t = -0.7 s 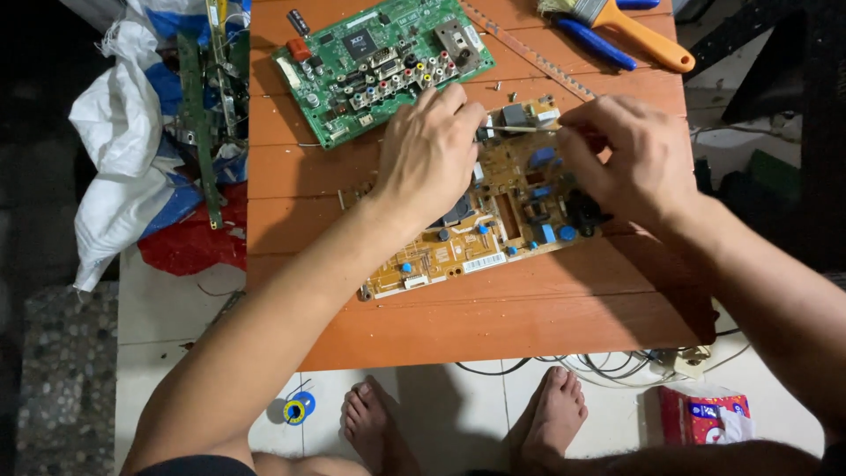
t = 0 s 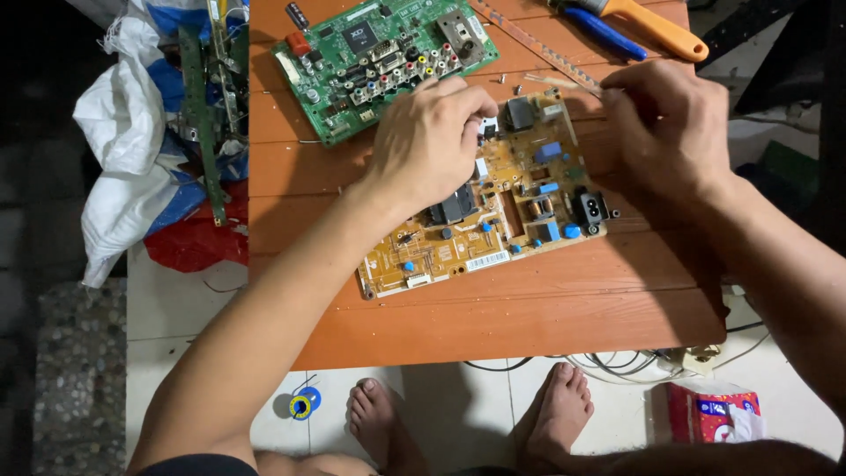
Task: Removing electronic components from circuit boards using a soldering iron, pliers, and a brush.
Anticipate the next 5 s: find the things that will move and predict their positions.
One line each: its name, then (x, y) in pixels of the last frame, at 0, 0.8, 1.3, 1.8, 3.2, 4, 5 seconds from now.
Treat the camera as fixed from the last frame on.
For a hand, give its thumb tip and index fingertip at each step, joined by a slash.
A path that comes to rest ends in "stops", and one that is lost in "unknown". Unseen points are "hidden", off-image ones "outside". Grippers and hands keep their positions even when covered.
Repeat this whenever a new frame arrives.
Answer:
brown circuit board with green underside: (478, 198) (478, 198) (478, 198) (478, 198) (489, 240) (693, 15) (505, 175)
orange soldering iron: hidden hidden (233, 338) (227, 353) (841, 193) outside (558, 197)
red-handled screwdriver: (588, 87) hidden hidden (601, 128) stops
left hand: (470, 113)/(487, 112) (417, 94)/(396, 43) (277, 357)/(278, 375) (254, 354)/(261, 355) (529, 180)/(520, 187) (709, 45)/(727, 39) (416, 263)/(402, 215)

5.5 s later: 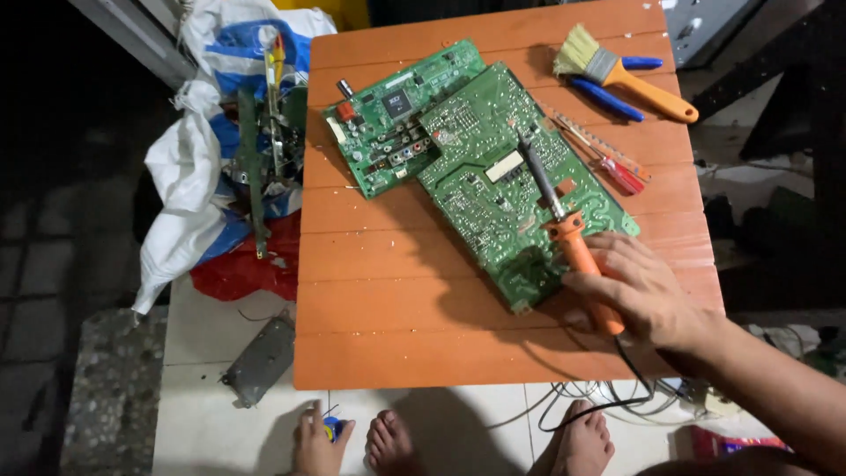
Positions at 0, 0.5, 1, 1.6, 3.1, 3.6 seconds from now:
orange soldering iron: (566, 230) (613, 221) (575, 234) (646, 180) (570, 248) (596, 230)
blue solder wire spool: (330, 428) (165, 401) (534, 324) (500, 324) (513, 358) (478, 276)
left hand: (348, 420)/(311, 401) (183, 376)/(180, 375) (554, 308)/(554, 306) (520, 315)/(526, 308) (529, 359)/(549, 319) (508, 289)/(510, 287)
right hand: (572, 315)/(567, 276) (597, 315)/(609, 282) (570, 299)/(572, 277) (632, 254)/(641, 238) (586, 336)/(578, 314) (604, 317)/(602, 294)

